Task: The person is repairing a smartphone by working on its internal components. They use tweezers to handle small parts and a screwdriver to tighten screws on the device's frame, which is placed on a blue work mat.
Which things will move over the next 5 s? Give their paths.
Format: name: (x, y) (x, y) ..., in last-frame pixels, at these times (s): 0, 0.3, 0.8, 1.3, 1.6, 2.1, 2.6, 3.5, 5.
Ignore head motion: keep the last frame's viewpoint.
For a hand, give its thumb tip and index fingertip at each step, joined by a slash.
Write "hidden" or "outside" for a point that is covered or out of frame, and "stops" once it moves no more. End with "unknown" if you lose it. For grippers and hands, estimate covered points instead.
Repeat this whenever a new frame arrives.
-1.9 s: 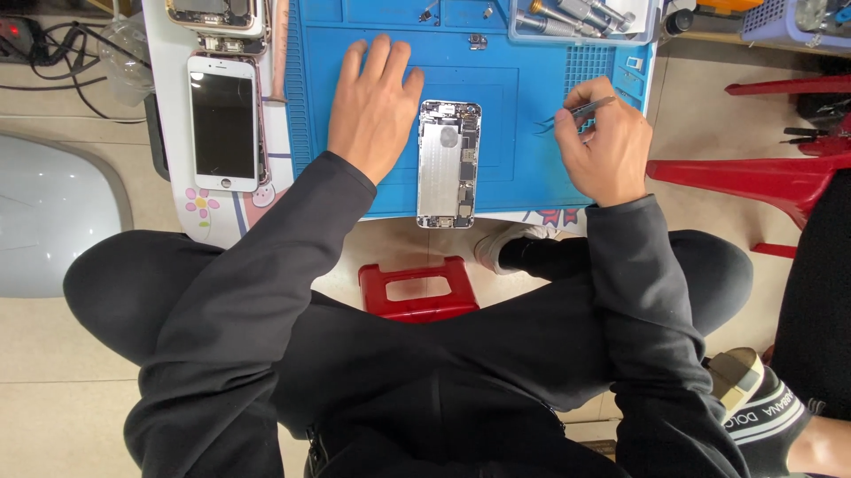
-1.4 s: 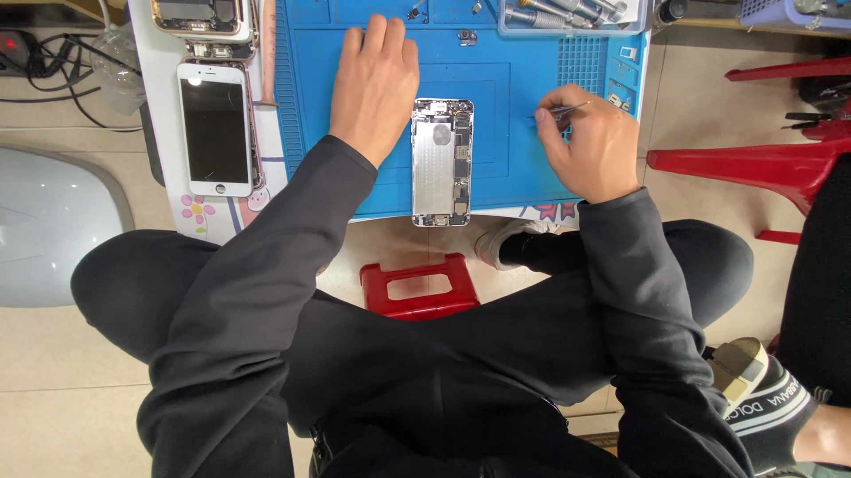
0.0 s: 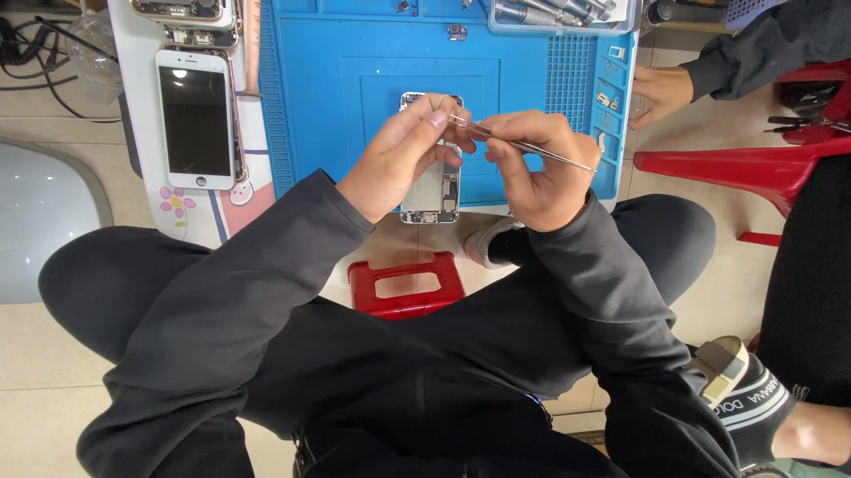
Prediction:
metal tweezers: (527, 146) (519, 152) (505, 143) (506, 149) (555, 123) (551, 145) (548, 139) (542, 134) (517, 106)
tiny metal phone part: (451, 118) (455, 116) (449, 106) (452, 110) (458, 115) (471, 125) (468, 125) (465, 120) (460, 101)
left hand: (437, 115)/(458, 124) (443, 114)/(457, 120) (440, 106)/(454, 110) (443, 109)/(450, 105) (440, 99)/(443, 92) (463, 131)/(469, 122) (461, 129)/(468, 115) (456, 124)/(461, 111) (418, 125)/(415, 97)
right hand: (491, 136)/(496, 132) (492, 137)/(491, 136) (480, 126)/(476, 127) (473, 130)/(470, 128) (514, 117)/(518, 109) (506, 132)/(506, 133) (502, 124)/(502, 128) (495, 121)/(495, 121) (489, 98)/(480, 98)

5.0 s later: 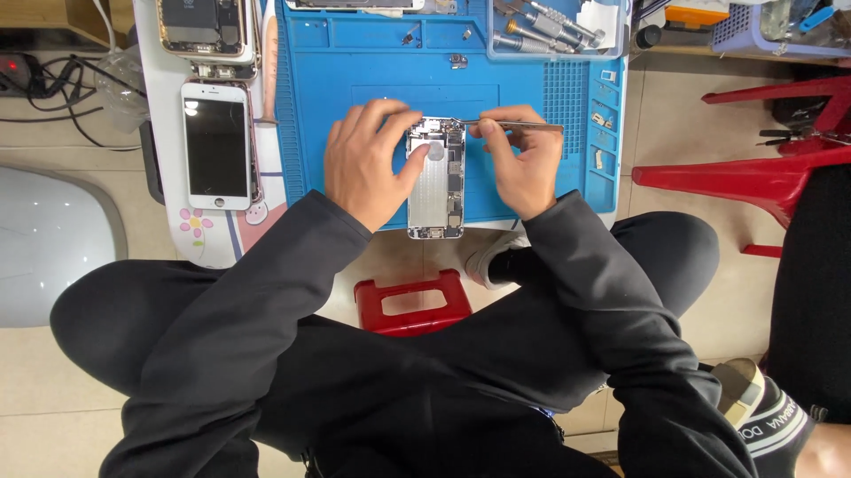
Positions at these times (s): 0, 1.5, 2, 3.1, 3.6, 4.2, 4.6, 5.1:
metal tweezers: (513, 126) (481, 134) (480, 133) (485, 132) (482, 134) (512, 128) (521, 130) (521, 130)
left hand: (420, 145)/(418, 120) (428, 174)/(417, 132) (428, 173)/(416, 131) (426, 177)/(419, 136) (429, 174)/(418, 131) (426, 173)/(416, 132) stops
right hand: (487, 119)/(479, 120) (454, 132)/(449, 133) (453, 132)/(448, 132) (459, 127)/(450, 127) (455, 131)/(449, 132) (494, 118)/(488, 110) (533, 128)/(515, 115) (560, 31)/(563, 23)

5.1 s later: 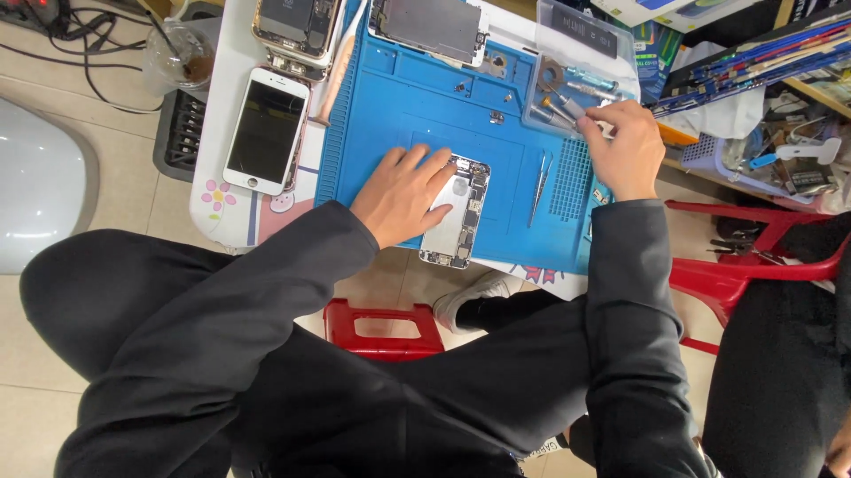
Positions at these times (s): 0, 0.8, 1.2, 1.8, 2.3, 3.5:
silver precision screwdriver: (574, 112) (540, 164) (530, 152) (519, 151) (497, 160) (494, 159)
right hand: (585, 117)/(588, 112) (534, 159)/(540, 153) (505, 164)/(545, 127) (493, 166)/(549, 132) (479, 171)/(523, 145) (475, 169)/(517, 143)

